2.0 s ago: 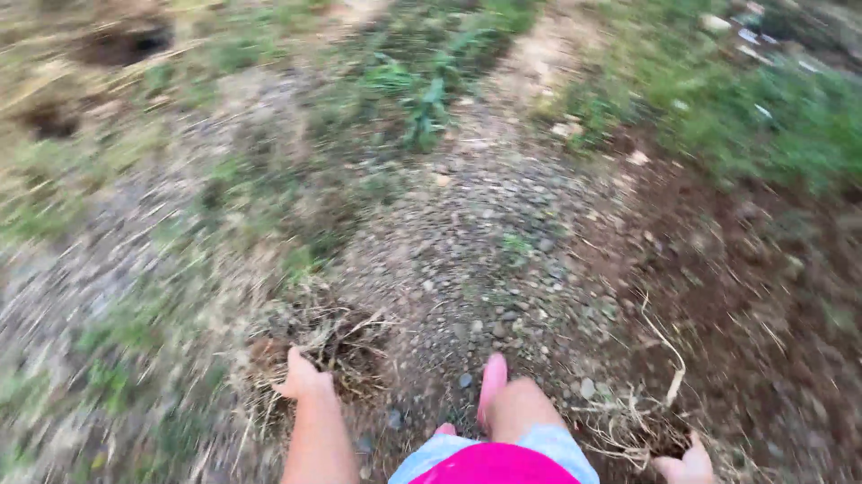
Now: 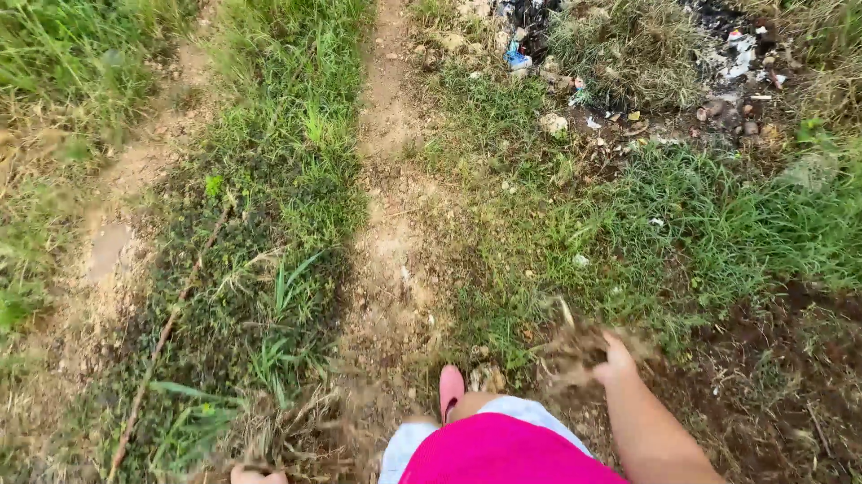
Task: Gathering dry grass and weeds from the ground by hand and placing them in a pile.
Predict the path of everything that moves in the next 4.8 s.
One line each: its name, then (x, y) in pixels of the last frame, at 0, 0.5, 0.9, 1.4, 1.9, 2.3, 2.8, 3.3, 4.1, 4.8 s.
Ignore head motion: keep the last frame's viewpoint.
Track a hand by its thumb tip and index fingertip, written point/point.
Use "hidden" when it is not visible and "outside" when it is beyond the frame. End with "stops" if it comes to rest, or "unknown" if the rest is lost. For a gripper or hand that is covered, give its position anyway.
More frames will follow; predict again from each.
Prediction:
small clump of dry grass and roots: (582, 352) (266, 449) outside outside outside hidden hidden hidden hidden hidden
right hand: (601, 331)/(592, 333) (271, 448)/(286, 435) outside outside outside outside outside outside outside outside

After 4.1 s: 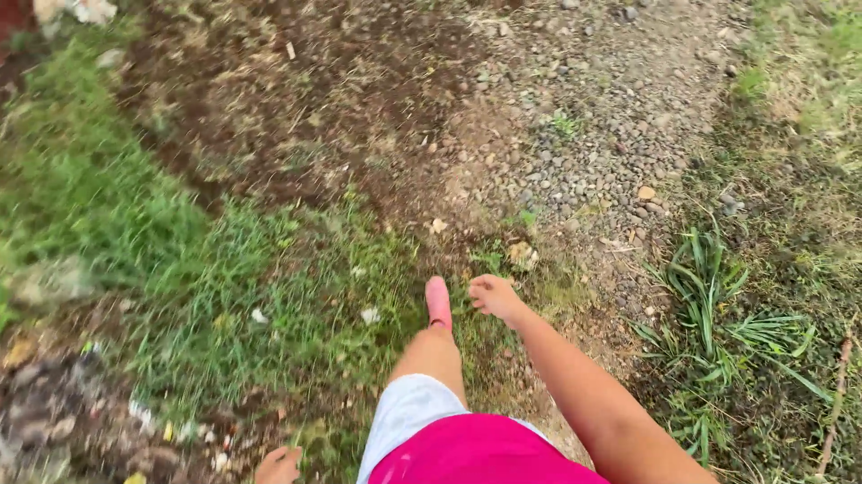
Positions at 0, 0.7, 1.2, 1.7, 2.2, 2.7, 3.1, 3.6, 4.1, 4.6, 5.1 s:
left hand: (306, 432)/(301, 435) (413, 104)/(410, 109) (393, 86)/(386, 91) (382, 41)/(379, 50) outside outside outside outside outside outside outside
right hand: (474, 287)/(471, 285) (570, 226)/(566, 231) (571, 79)/(573, 86) outside outside outside outside outside outside outside outside

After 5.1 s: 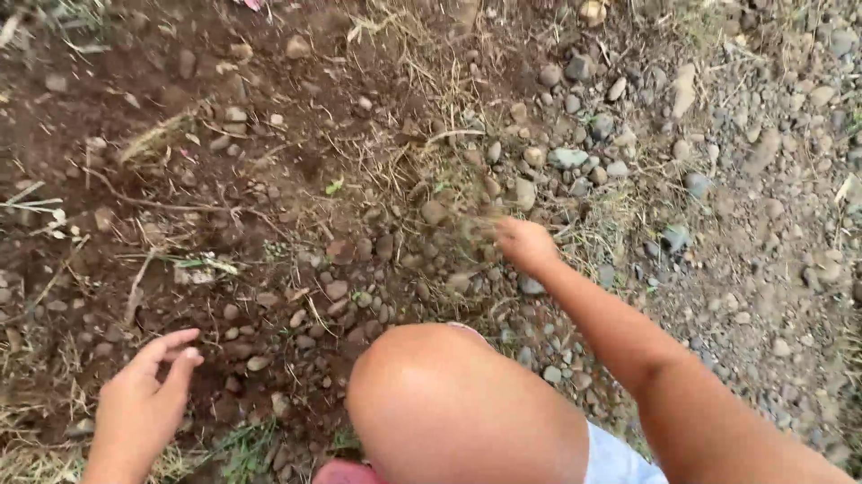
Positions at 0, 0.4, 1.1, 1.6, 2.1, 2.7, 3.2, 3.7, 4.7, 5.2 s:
handful of green and dry weeds: (478, 231) (584, 219) (400, 138) (148, 179) hidden hidden hidden hidden hidden hidden
left hand: (193, 353)/(192, 329) (175, 388)/(162, 367) outside (118, 466)/(42, 462) outside unknown
right hand: (497, 229)/(497, 227) (577, 234)/(592, 179) (411, 156)/(413, 154) (189, 206)/(171, 197) unknown

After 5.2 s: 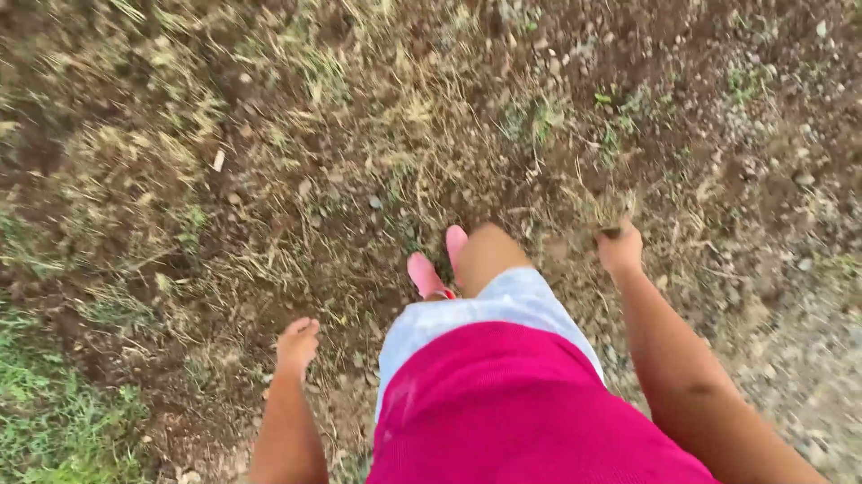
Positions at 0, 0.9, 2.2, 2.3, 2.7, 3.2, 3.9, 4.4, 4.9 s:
handful of green and dry weeds: (606, 218) (626, 186) (700, 58) (705, 61) outside outside outside outside outside
left hand: (318, 326)/(310, 323) (363, 266)/(358, 265) (429, 17)/(415, 26) outside/(422, 4) (380, 111)/(378, 118) (399, 123)/(391, 132) (426, 119)/(416, 133) (426, 121)/(415, 124) (423, 116)/(426, 128)
right hand: (595, 239)/(603, 232) (627, 200)/(634, 194) (700, 71)/(703, 69) (698, 73)/(698, 71) (702, 12)/(704, 4) outside outside outside outside

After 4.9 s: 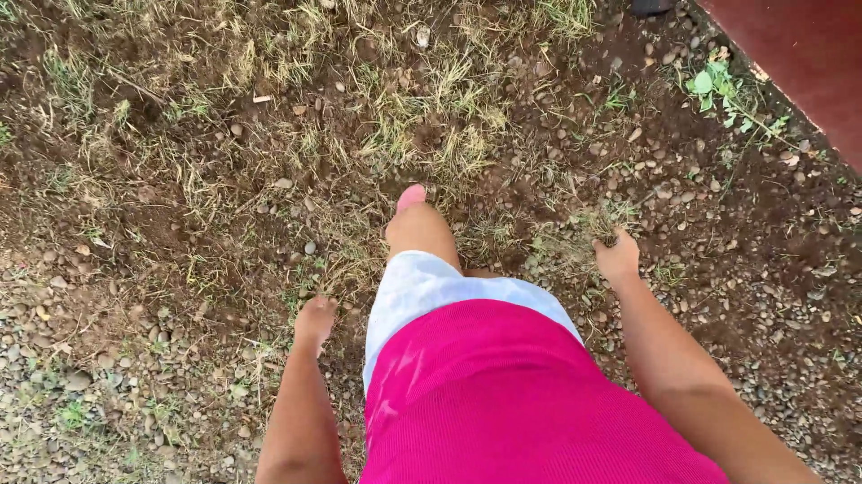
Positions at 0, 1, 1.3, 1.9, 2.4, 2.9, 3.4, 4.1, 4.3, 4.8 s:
handful of green and dry weeds: (598, 229) (595, 218) (600, 231) (588, 239) (592, 227) (570, 198) (581, 175) (570, 142) (578, 129) (571, 135)
left hand: (331, 301)/(331, 303) (335, 296)/(332, 292) (333, 286)/(333, 287) (344, 299)/(340, 285) (337, 306)/(331, 303) (325, 305)/(321, 304) (271, 212)/(272, 214) (269, 241)/(268, 241) (254, 235)/(258, 234) (265, 217)/(269, 217)
right hand: (594, 240)/(615, 226) (587, 234)/(607, 217) (590, 244)/(611, 231) (587, 247)/(599, 232) (590, 242)/(604, 226) (565, 213)/(582, 194) (572, 192)/(586, 182) (560, 160)/(572, 151) (569, 146)/(582, 139) (565, 150)/(576, 139)

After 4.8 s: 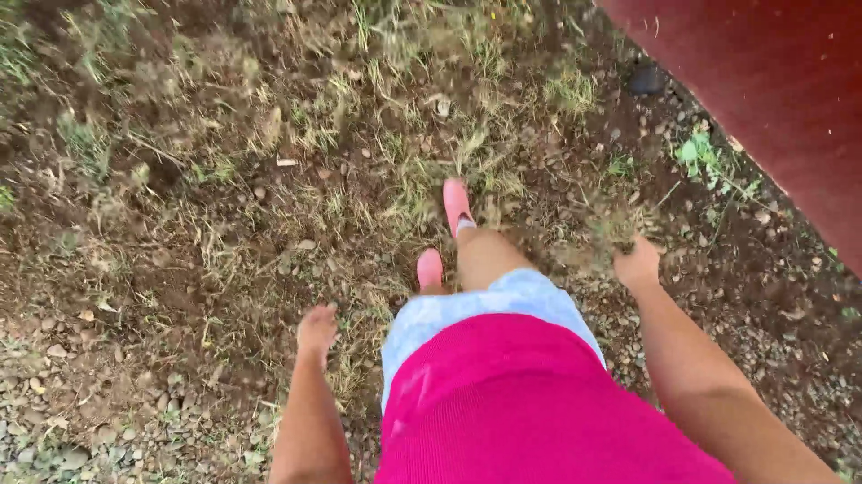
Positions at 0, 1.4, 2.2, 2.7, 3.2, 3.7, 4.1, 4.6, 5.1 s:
handful of green and dry weeds: (620, 231) (632, 191) (613, 201) (613, 197) (635, 183) (674, 118) (651, 52) (639, 85) (639, 71)
left hand: (334, 307)/(333, 303) (361, 259)/(357, 255) (354, 274)/(346, 268) (353, 289)/(354, 288) (356, 296)/(350, 295) (376, 247)/(370, 245) (481, 283)/(471, 282) (454, 292)/(446, 294) (474, 320)/(465, 317)
right hand: (616, 245)/(623, 234) (619, 202)/(632, 188) (608, 217)/(618, 208) (608, 221)/(619, 208) (631, 201)/(647, 189) (667, 131)/(677, 120) (658, 70)/(664, 53) (642, 107)/(649, 92) (642, 99)/(645, 80)

